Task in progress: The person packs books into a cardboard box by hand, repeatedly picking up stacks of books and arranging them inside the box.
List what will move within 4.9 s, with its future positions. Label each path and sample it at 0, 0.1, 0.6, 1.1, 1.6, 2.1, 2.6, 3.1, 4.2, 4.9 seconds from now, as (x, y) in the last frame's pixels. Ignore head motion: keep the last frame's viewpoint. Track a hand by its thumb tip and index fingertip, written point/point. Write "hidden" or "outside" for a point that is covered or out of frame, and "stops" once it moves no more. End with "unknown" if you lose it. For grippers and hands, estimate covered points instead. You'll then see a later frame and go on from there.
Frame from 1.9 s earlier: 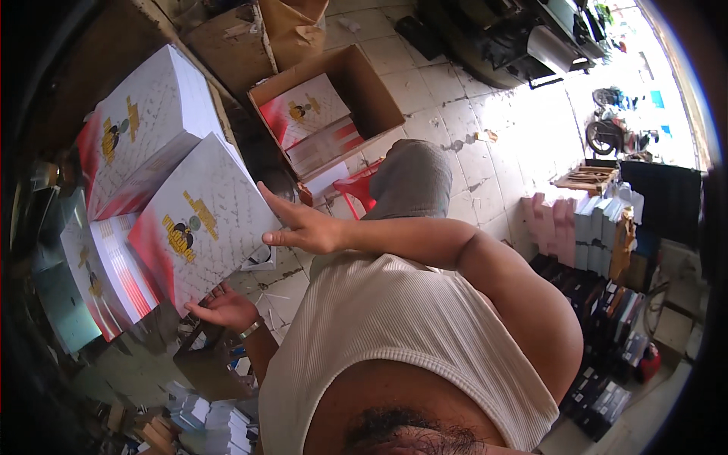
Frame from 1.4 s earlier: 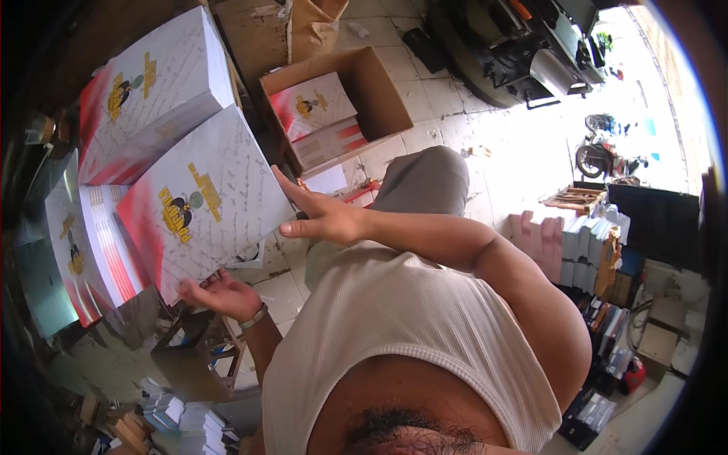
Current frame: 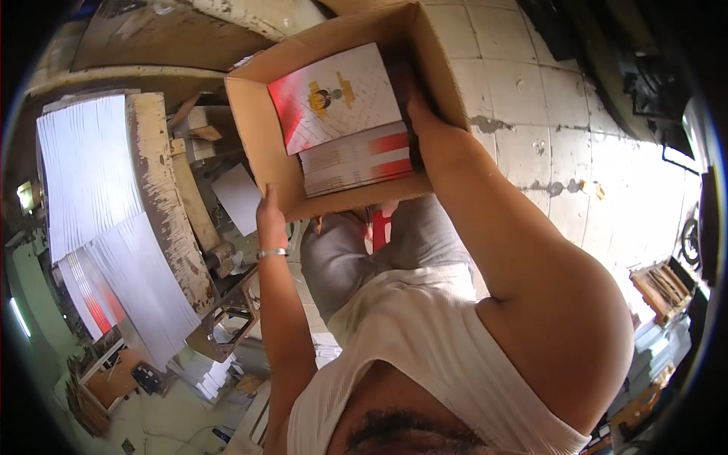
stack of red and white books: hidden hidden hidden hidden hidden hidden hidden hidden outside (118, 273)
left hand: (269, 182)/(279, 182) (269, 185)/(283, 185) (284, 186)/(296, 186) (285, 189)/(294, 189) (269, 169)/(293, 164) (311, 165)/(323, 167) (284, 186)/(294, 186) (278, 255)/(295, 251) outside (128, 331)/(133, 289)

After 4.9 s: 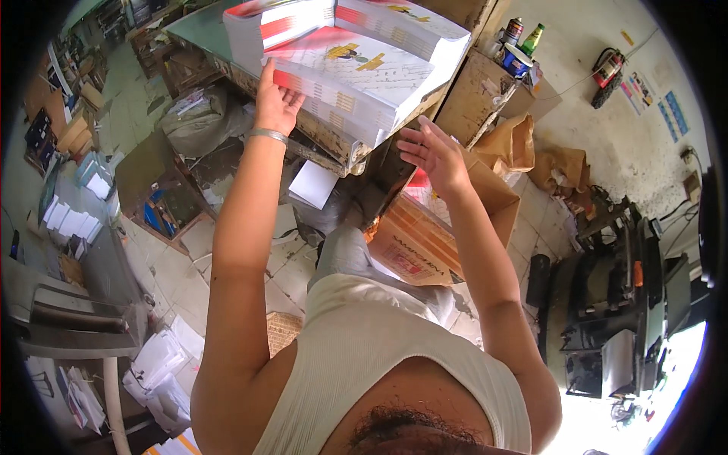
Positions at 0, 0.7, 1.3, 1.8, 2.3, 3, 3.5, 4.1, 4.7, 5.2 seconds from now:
stack of red and white books: (345, 66) (348, 87) (348, 173) (491, 223) (508, 211) (500, 227) (492, 228) (470, 238) (468, 240) (464, 244)
left hand: (272, 59)/(287, 74) (315, 70)/(316, 69) (241, 144)/(263, 137) (432, 179)/(434, 160) (408, 181)/(413, 181) (346, 238)/(341, 228) (340, 235)/(337, 229) (332, 236)/(328, 228) (334, 232)/(330, 228) (340, 231)/(332, 227)
right hand: (429, 125)/(418, 120) (420, 112)/(399, 112) (473, 163)/(378, 159) (520, 249)/(518, 218) (537, 218)/(541, 207) (515, 226)/(526, 224) (494, 226)/(514, 224) (464, 239)/(485, 239) (456, 241)/(475, 246) (463, 237)/(468, 246)

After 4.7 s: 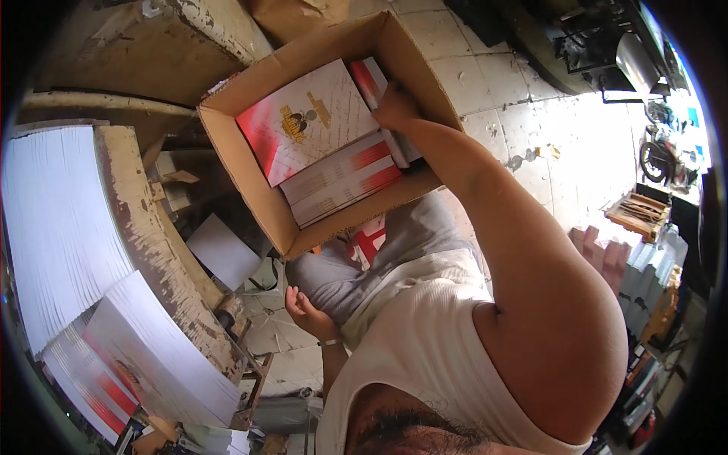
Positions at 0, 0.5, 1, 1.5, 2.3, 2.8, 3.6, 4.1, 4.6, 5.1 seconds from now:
stack of red and white books: (154, 358) (154, 358) (154, 358) (154, 358) (154, 358) (154, 358) (154, 358) (154, 358) (141, 351) (132, 344)
left hand: (298, 295)/(290, 288) (299, 291)/(290, 286) (299, 292)/(289, 286) (301, 292)/(291, 288) (299, 283)/(286, 280) (298, 284)/(284, 281) (254, 365)/(231, 369) (215, 388)/(171, 381) (199, 380)/(163, 372) (174, 389)/(152, 395)
right hand: (372, 113)/(394, 88) (372, 99)/(386, 91) (380, 89)/(391, 91) (375, 95)/(382, 96) (356, 112)/(381, 96) (359, 107)/(389, 94) (415, 161)/(406, 130) (426, 208)/(421, 186) (423, 219)/(419, 199) (427, 233)/(425, 209)

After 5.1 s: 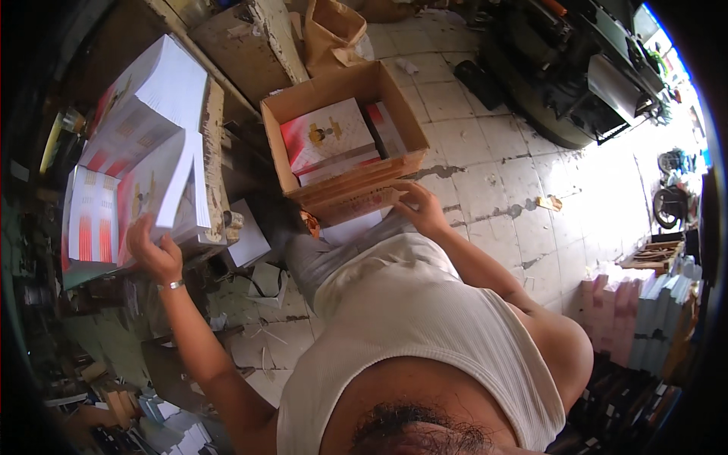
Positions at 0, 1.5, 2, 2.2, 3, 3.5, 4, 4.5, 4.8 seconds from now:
stack of red and white books: (159, 188) (476, 70) (526, 169) (515, 186) (496, 175) (504, 136) (397, 89) (403, 105) (400, 104)
left hand: (162, 229)/(146, 217) outside (380, 138)/(384, 127) (391, 152)/(396, 128) (398, 148)/(397, 142) (391, 158)/(398, 146) (396, 167)/(401, 152) (397, 160)/(402, 152) (406, 148)/(402, 141)
right hand: (399, 205)/(398, 186) (533, 93)/(551, 49) (538, 182)/(554, 166) (533, 197)/(548, 182) (515, 190)/(530, 175) (529, 157)/(547, 136) (428, 59)/(424, 49) (404, 90)/(407, 67) (401, 91)/(405, 70)

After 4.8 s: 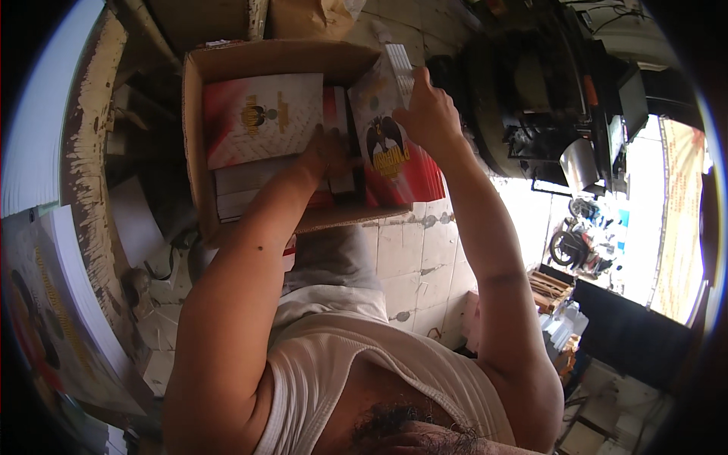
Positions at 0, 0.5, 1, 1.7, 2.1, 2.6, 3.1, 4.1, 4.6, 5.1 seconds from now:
stack of red and white books: (392, 131) (382, 128) (415, 140) (503, 211) (500, 225) (480, 163) (413, 132) (390, 126) (380, 129) (371, 128)
left hand: (359, 161)/(353, 144) (360, 159)/(352, 135) (358, 164)/(354, 143) (336, 169)/(347, 147) (338, 168)/(344, 150) (339, 162)/(343, 141) (344, 155)/(348, 147) (359, 166)/(350, 114) (358, 173)/(351, 121) (359, 170)/(348, 136)
right hand: (401, 112)/(420, 85) (381, 108)/(398, 72) (438, 126)/(461, 87) (535, 230)/(568, 208) (527, 238)/(556, 219) (550, 179)/(562, 128) (434, 100)/(437, 69) (389, 107)/(398, 71) (379, 114)/(389, 81) (366, 111)/(372, 85)

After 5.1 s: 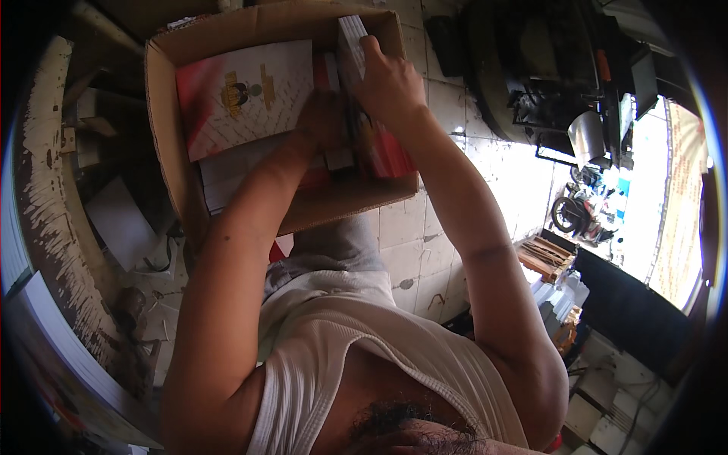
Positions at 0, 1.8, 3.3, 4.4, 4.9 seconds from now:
stack of red and white books: (331, 109) (329, 107) (327, 102) (319, 98) (319, 100)
stack of red and white books: (370, 100) (368, 101) (347, 102) (339, 94) (342, 92)
left hand: (357, 143)/(343, 106) (351, 138)/(348, 109) (326, 140)/(330, 101) (348, 153)/(327, 140) (347, 146)/(317, 139)
right hand: (363, 81)/(369, 51) (363, 82)/(370, 53) (332, 98)/(356, 63) (338, 103)/(348, 85) (341, 100)/(346, 81)

